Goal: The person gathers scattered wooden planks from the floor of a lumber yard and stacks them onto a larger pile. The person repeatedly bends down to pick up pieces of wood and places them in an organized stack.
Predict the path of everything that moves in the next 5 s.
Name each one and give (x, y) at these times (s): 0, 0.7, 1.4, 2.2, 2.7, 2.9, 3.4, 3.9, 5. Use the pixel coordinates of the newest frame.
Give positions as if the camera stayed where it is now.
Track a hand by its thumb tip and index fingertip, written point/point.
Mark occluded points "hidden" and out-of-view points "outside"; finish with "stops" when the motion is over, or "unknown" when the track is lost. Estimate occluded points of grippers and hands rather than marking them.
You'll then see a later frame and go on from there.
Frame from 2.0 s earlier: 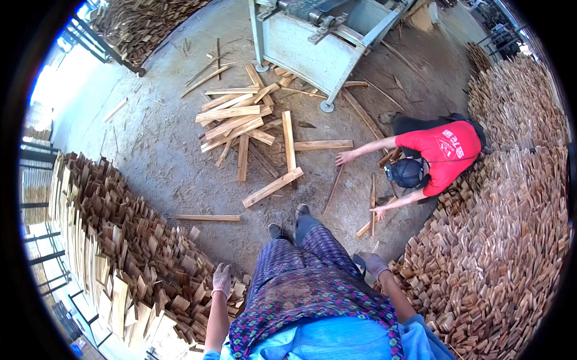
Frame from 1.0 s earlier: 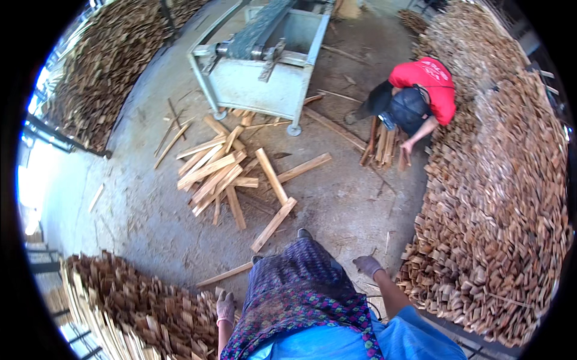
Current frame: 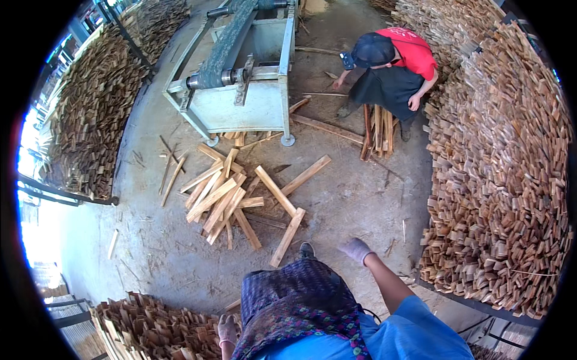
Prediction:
flat wooden plank: (288, 238) (288, 238) (288, 238) (288, 238) (288, 238) (288, 238) (288, 238) (291, 234) (271, 218)
pale wooden plank: (275, 191) (275, 191) (275, 191) (275, 191) (275, 191) (275, 191) (275, 191) (275, 191) (267, 206)
left hand: (234, 317)/(234, 316) (194, 277)/(190, 273) (202, 283)/(197, 277) (210, 270)/(206, 261) (207, 270)/(203, 267) (198, 294)/(195, 292) (200, 283)/(196, 278) (261, 243)/(258, 238) (264, 233)/(263, 225)
right hand: (341, 253)/(341, 250) (318, 289)/(316, 281) (316, 293)/(320, 288) (335, 283)/(335, 284) (324, 283)/(322, 276) (315, 259)/(319, 260) (288, 277)/(294, 276) (283, 242)/(293, 243) (289, 212)/(288, 210)

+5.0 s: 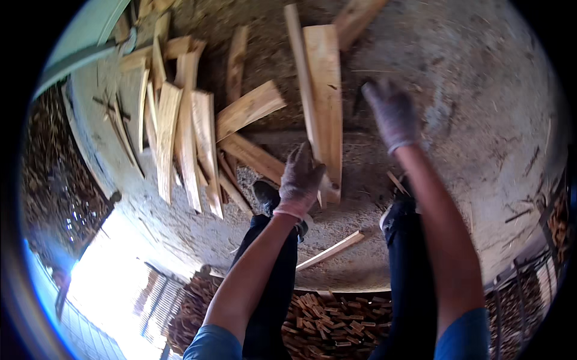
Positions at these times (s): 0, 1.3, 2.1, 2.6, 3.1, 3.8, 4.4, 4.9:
brown wooden plank: hidden (224, 125) (224, 125) (230, 180) (343, 111) (345, 97) stops
narrow wooden strip: hidden (356, 35) (398, 75) stops
bunch of thin wooden strips: hidden (175, 162) (181, 143) (213, 152) (220, 156) (253, 263) (496, 125) (467, 69)
left hand: (321, 166)/(312, 143) (259, 166)/(245, 137) (210, 179)/(181, 179) (250, 187)/(246, 189) (244, 190)/(237, 190) (274, 303)/(268, 293) (255, 185)/(234, 171) (259, 198)/(252, 197)
right hand: (373, 94)/(369, 87) (340, 45)/(351, 36) (241, 135)/(207, 111) (277, 216)/(285, 194) (364, 203)/(388, 165) (275, 292)/(289, 268) (494, 124)/(489, 124) (353, 174)/(380, 148)

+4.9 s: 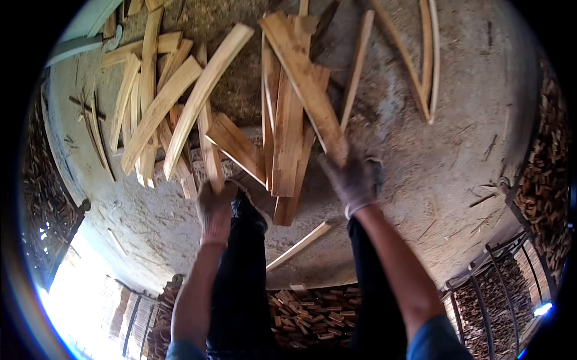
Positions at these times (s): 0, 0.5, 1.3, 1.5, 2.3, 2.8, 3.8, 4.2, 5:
yellowish wooden plank: (160, 110) (160, 110) (166, 104) (157, 115) (251, 122) hidden hidden hidden hidden
wide pale wooden plank: (204, 93) (204, 93) (204, 93) (204, 108) (320, 90) (311, 118) hidden hidden hidden
large bundle of wooden planks: hidden hidden hidden hidden hidden (280, 130) (267, 127) (267, 128) (242, 130)
left hand: (232, 185)/(225, 185) (340, 281)/(322, 249) (149, 123)/(139, 121) (160, 130)/(156, 121) (272, 186)/(264, 171) (237, 147)/(222, 142) (229, 146)/(244, 146) (227, 149)/(244, 147) (217, 153)/(236, 148)
right hand: (319, 157)/(343, 135) (336, 217)/(338, 211) (216, 185)/(231, 165) (176, 151)/(188, 146) (278, 206)/(295, 189) (347, 105)/(355, 105) (297, 134)/(306, 147) (299, 138)/(296, 143) (219, 168)/(266, 131)

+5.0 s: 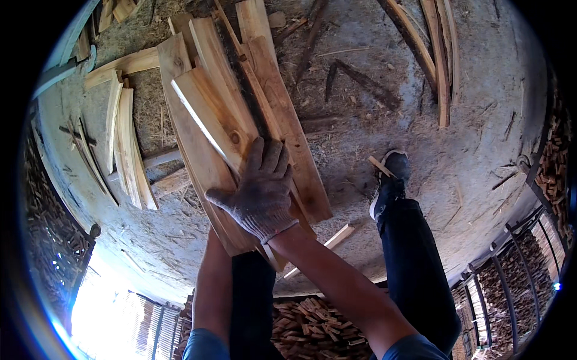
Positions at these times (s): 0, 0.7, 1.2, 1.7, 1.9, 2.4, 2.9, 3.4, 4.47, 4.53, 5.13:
large bundle of wooden planks: (239, 139) (242, 141) (240, 145) (240, 142) (241, 147) (258, 220) outside outside outside outside outside
bark-edged wooden strip: (242, 81) (265, 82) (417, 36) stops
left hand: (215, 170)/(236, 160) (201, 174)/(223, 164) (194, 184)/(222, 169) (223, 176)/(238, 166) (219, 178)/(237, 168) (267, 302)/(269, 258) outside/(276, 350) outside outside outside outside
right hand: (218, 190)/(267, 139) (287, 137)/(296, 135) (291, 157)/(302, 161) (285, 140)/(283, 150) (291, 169)/(289, 149) (367, 267)/(360, 244) outside/(342, 339) outside outside outside outside

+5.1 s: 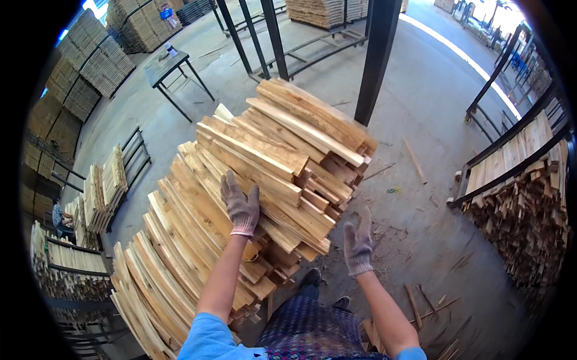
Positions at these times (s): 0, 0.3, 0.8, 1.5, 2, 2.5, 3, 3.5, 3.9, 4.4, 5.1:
large bundle of wooden planks: (263, 180) (269, 179) (263, 175) (315, 178) hidden hidden hidden hidden hidden hidden hidden
rough bark-covered planks: hidden hidden hidden hidden (327, 342) (327, 342) (327, 342) (327, 342) (331, 347) (327, 335) (344, 353)
left hand: (257, 187)/(228, 171) (239, 191)/(213, 174) (215, 174)/(204, 161) (207, 158)/(198, 145) (370, 271)/(388, 264) (409, 284)/(417, 282) (432, 297)/(433, 293) (430, 296)/(430, 295) (385, 311)/(382, 314) (386, 306)/(385, 307) (380, 298)/(382, 296)
right hand: (347, 225)/(367, 209) (335, 219)/(355, 205) (302, 182)/(309, 176) (328, 274)/(341, 259) (334, 346)/(329, 348) (328, 350)/(321, 349) (325, 327)/(315, 325) (324, 324)/(317, 327) (326, 348)/(317, 353) (316, 329)/(309, 336) (336, 345)/(328, 346)

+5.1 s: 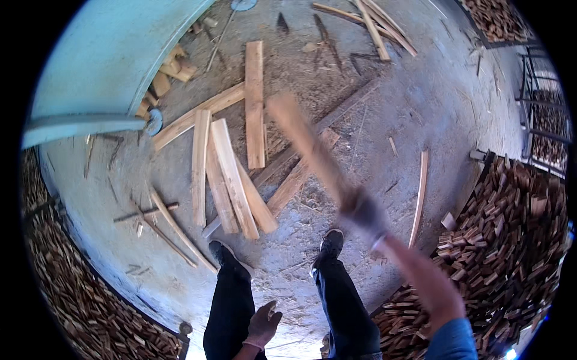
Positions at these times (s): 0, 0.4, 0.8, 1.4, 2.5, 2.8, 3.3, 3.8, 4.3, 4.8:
rough bark-covered planks: (311, 151) (324, 40) hidden hidden hidden hidden hidden hidden hidden hidden
small bundle of wooden planks: (228, 178) (228, 178) (233, 191) (210, 209) (206, 209) (209, 210) (211, 210) (203, 212) (228, 206) (210, 235)
tan wooden plank: (255, 103) (255, 103) (255, 103) (254, 118) (207, 207) (210, 206) (212, 206) (204, 211) (222, 207) (203, 236)
long pale wooden plank: (198, 113) (198, 113) (198, 113) (198, 113) (188, 120) (192, 114) (197, 161) (187, 188) (236, 177) (216, 207)
thin dark wooden stick: (165, 238) (165, 238) (165, 238) (165, 238) (165, 238) (165, 238) (165, 238) (151, 225) (163, 227) (163, 227)
left hand: (281, 314)/(274, 303) (227, 234)/(209, 220) (222, 180)/(216, 172) (221, 216)/(221, 215) (226, 216)/(213, 215) (238, 222)/(225, 223) (232, 225)/(233, 225) (194, 236)/(172, 242) (237, 233)/(234, 231) (218, 256)/(224, 249)
right hand: (345, 199)/(357, 190) (271, 194)/(284, 170) (237, 185)/(248, 175) (243, 157)/(262, 144) (225, 114)/(213, 90) (227, 111)/(216, 84) (227, 165)/(232, 151) (207, 206)/(205, 182) (263, 194)/(277, 195) (229, 259)/(239, 248)

